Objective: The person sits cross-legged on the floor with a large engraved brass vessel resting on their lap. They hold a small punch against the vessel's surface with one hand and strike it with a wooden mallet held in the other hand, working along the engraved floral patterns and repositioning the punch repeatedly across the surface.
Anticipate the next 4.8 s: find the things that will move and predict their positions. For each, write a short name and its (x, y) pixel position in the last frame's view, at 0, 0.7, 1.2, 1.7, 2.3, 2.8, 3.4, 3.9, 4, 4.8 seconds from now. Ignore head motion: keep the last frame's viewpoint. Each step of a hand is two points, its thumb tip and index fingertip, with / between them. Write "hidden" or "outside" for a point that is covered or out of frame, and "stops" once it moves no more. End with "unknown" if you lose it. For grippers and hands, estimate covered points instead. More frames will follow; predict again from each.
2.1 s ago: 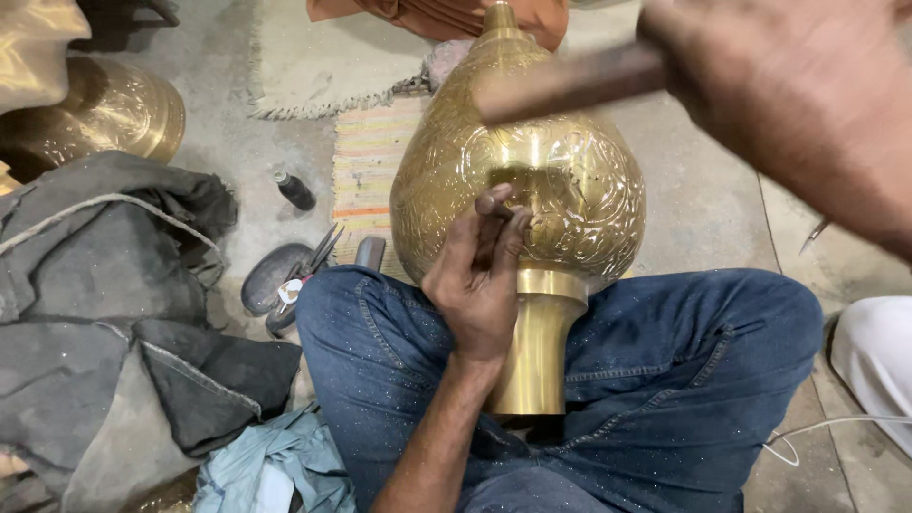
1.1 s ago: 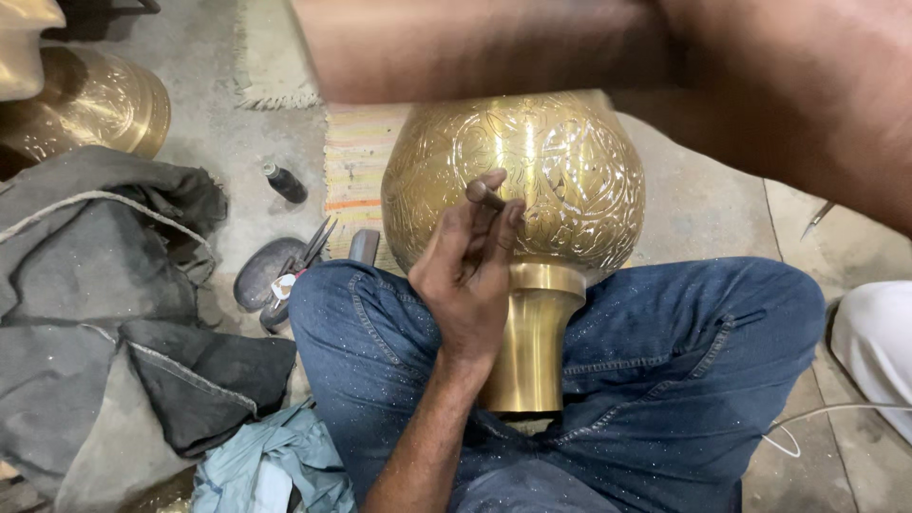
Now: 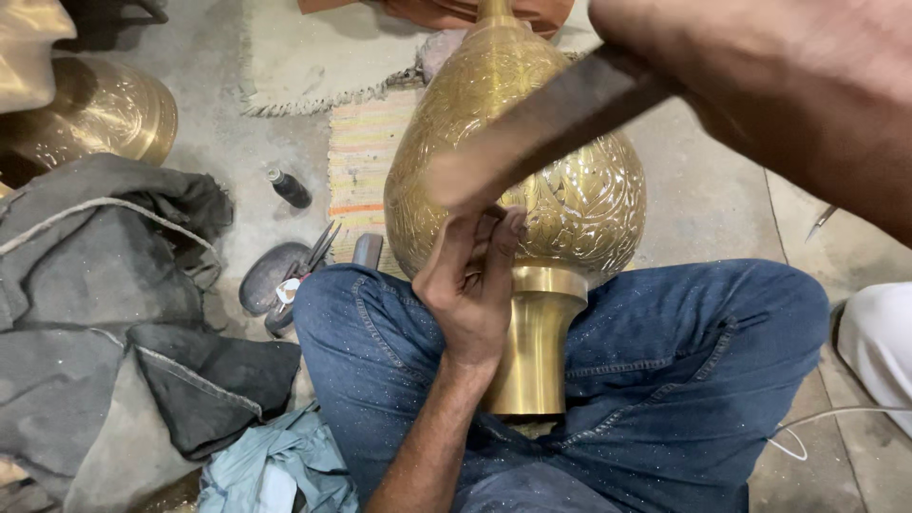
wooden mallet: (584, 103) (579, 131) (574, 133) (573, 137) (533, 127) (525, 125) (569, 159) (569, 160) (529, 139) (528, 142)
small metal punch: (493, 212) hidden hidden hidden (479, 221) (481, 225) (483, 228) (485, 231) stops
left hand: (508, 220)/(495, 193) (507, 222)/(490, 201) (503, 221)/(483, 199) (504, 223)/(487, 204) (502, 231)/(483, 205) (504, 236)/(484, 209) (504, 239)/(486, 224) (503, 235)/(484, 220) (506, 238)/(486, 218) (508, 241)/(496, 226)
right hand: (642, 66)/(630, 55) (633, 82)/(632, 74) (563, 88)/(546, 55) (635, 106)/(613, 72) (612, 124)/(603, 78) (610, 133)/(607, 84) (627, 127)/(620, 90) (600, 124)/(606, 93) (600, 130)/(597, 81) (556, 110)/(576, 80)

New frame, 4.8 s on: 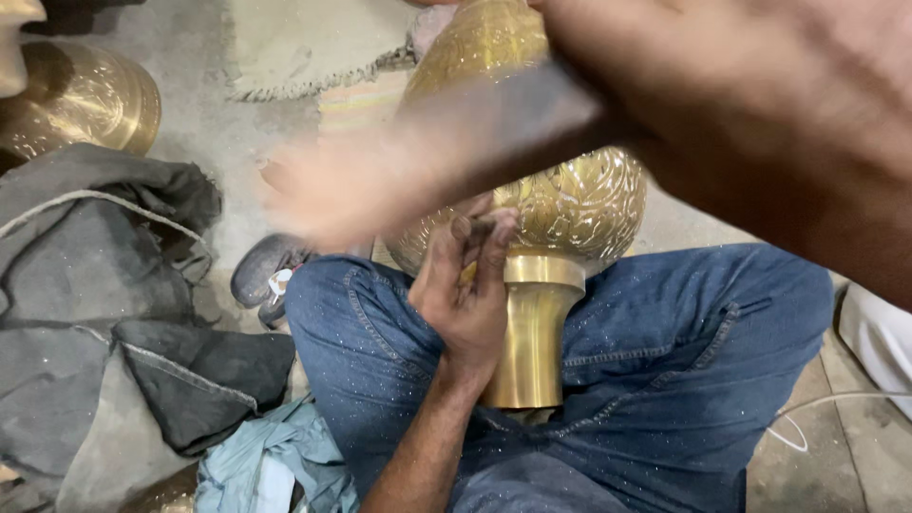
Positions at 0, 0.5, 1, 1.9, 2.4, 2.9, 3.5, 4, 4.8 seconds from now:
wooden mallet: (520, 125) (535, 152) (647, 99) (626, 143) (673, 73) (651, 87) (665, 93) (687, 37) (671, 80)
small metal punch: (479, 227) (480, 234) (399, 191) (545, 152) (545, 149) (541, 149) (548, 152) (554, 145) (547, 148)
left hand: (502, 229)/(490, 214) (500, 238)/(484, 224) (414, 200)/(389, 169) (545, 194)/(542, 147) (545, 190)/(538, 144) (541, 196)/(532, 151) (543, 192)/(544, 140) (546, 193)/(550, 140) (548, 194)/(542, 148)
right hand: (550, 90)/(570, 57) (585, 113)/(580, 82) (676, 107)/(698, 69) (659, 159)/(662, 121) (680, 123)/(714, 85) (676, 111)/(702, 83) (696, 110)/(729, 77) (696, 106)/(722, 59) (680, 95)/(702, 50)

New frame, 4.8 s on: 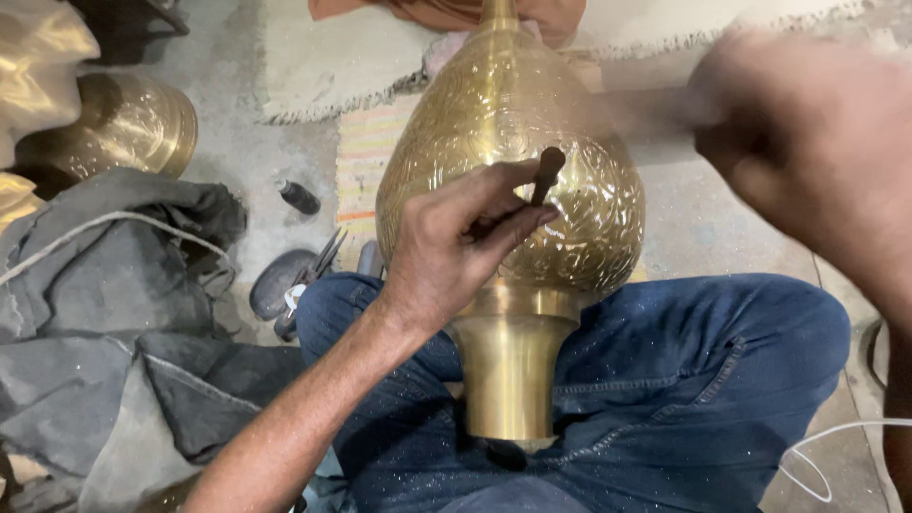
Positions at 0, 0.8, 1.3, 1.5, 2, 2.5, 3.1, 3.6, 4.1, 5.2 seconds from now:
wooden mallet: (670, 111) (823, 81) (683, 141) (663, 150) (661, 192) (682, 228) (757, 210) (739, 224) (783, 208) (684, 212)
small metal punch: (544, 177) (527, 173) (523, 185) (478, 212) (517, 249) (514, 255) (521, 254) (525, 250) (534, 245) (533, 246)
left hand: (546, 222)/(539, 177) (531, 221)/(520, 173) (524, 218)/(515, 174) (501, 231)/(483, 189) (520, 259)/(520, 229) (513, 267)/(506, 244) (519, 265)/(517, 234) (519, 265)/(517, 233) (527, 266)/(530, 228) (531, 268)/(540, 224)
right hand: (679, 126)/(699, 82) (731, 117)/(759, 97) (732, 161)/(749, 123) (702, 180)/(722, 148) (689, 215)/(695, 181) (724, 203)/(728, 179) (711, 199)/(742, 168) (719, 212)/(731, 176) (725, 194)/(753, 178) (721, 194)/(734, 184)

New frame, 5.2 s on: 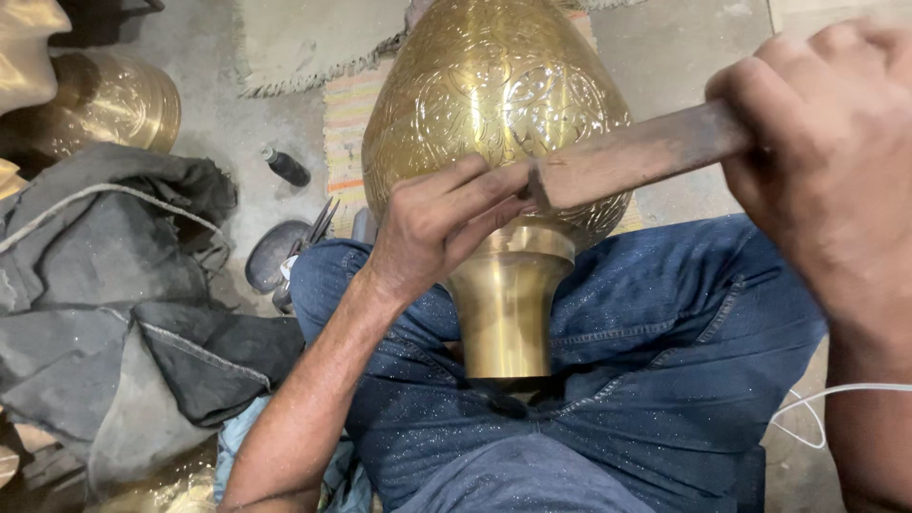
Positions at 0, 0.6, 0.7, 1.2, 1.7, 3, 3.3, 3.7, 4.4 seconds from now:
wooden mallet: (677, 143) (733, 142) (775, 117) (783, 125) (729, 147) (687, 119) (672, 124) (703, 108) (728, 80)
small metal punch: (524, 190) (542, 187) (541, 186) (548, 186) (554, 185) (525, 167) (515, 173) (522, 166) (531, 168)
left hand: (524, 215)/(530, 164) (522, 211)/(544, 161) (521, 212)/(542, 159) (528, 214)/(551, 162) (530, 213)/(557, 159) (519, 195)/(517, 148) (518, 195)/(515, 147) (519, 196)/(517, 145) (524, 202)/(520, 155)
right hand: (714, 120)/(728, 105) (749, 126)/(752, 116) (736, 135)/(739, 125) (726, 136)/(747, 117) (720, 145)/(731, 146) (713, 134)/(726, 92) (690, 114)/(713, 66) (699, 124)/(757, 78) (707, 125)/(713, 80)

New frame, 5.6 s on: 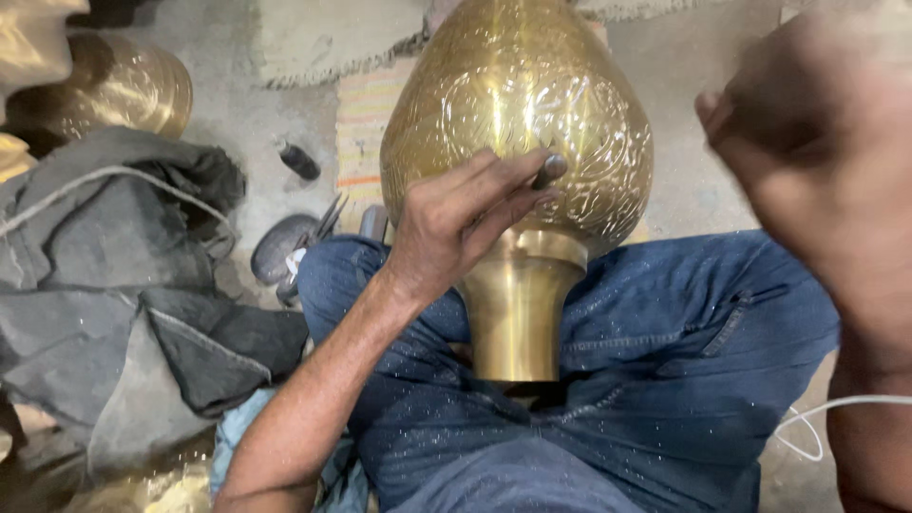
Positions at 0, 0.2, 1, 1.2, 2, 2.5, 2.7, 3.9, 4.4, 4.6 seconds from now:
wooden mallet: (791, 93) (750, 91) (777, 96) (842, 86) (836, 128) (654, 164) (671, 155) (812, 170) (749, 161) (734, 177)
small metal punch: (547, 171) (548, 173) (550, 173) (546, 178) (546, 191) (565, 178) (565, 200) (561, 204) (571, 199) (572, 197)
left hand: (537, 205)/(538, 151) (538, 206)/(536, 161) (537, 206)/(544, 154) (536, 206)/(541, 155) (534, 214)/(547, 164) (547, 217)/(561, 177) (542, 220)/(565, 182) (542, 225)/(562, 179) (549, 222)/(573, 179) (549, 221)/(575, 176)
right hand: (704, 131)/(728, 110) (715, 125)/(748, 92) (728, 124)/(753, 113) (738, 88)/(746, 99) (700, 131)/(745, 103) (676, 194)/(687, 160) (691, 188)/(707, 152) (766, 144)/(789, 135) (754, 157)/(782, 140) (743, 148)/(772, 127)

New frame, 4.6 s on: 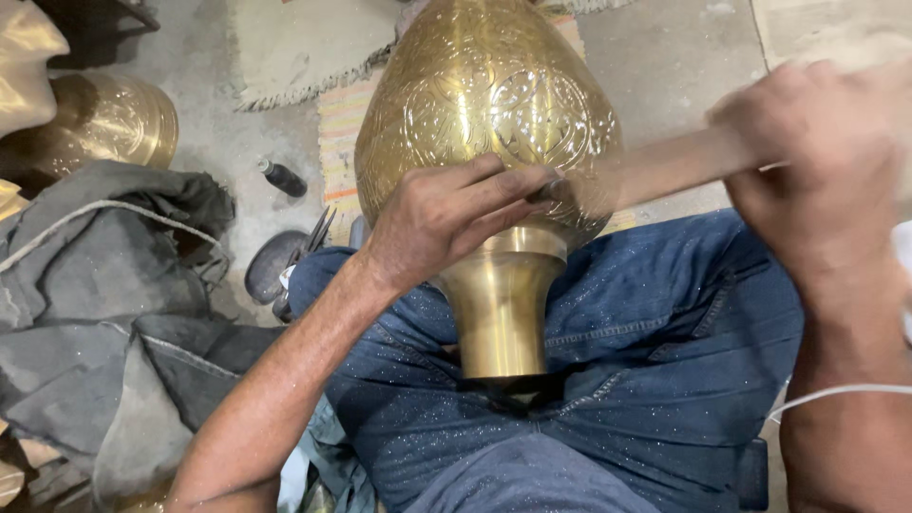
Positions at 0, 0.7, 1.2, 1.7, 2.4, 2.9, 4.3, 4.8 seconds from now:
wooden mallet: (705, 157) (683, 155) (758, 124) (837, 100) (727, 161) (818, 132) (821, 121) (818, 99)
small metal punch: (547, 191) (544, 193) (551, 189) (545, 177) (549, 193) (557, 189) (568, 183) (571, 182)
left hand: (528, 217)/(548, 170) (532, 222)/(552, 175) (533, 214)/(550, 166) (529, 211)/(549, 171) (525, 221)/(557, 178) (532, 218)/(563, 172) (539, 212)/(573, 166) (539, 210)/(573, 167)
right hand: (712, 127)/(736, 104) (705, 114)/(725, 121) (769, 95)/(769, 85) (746, 135)/(761, 126) (718, 142)/(723, 135) (717, 120)/(751, 101) (721, 105)/(745, 104) (704, 114)/(754, 94)

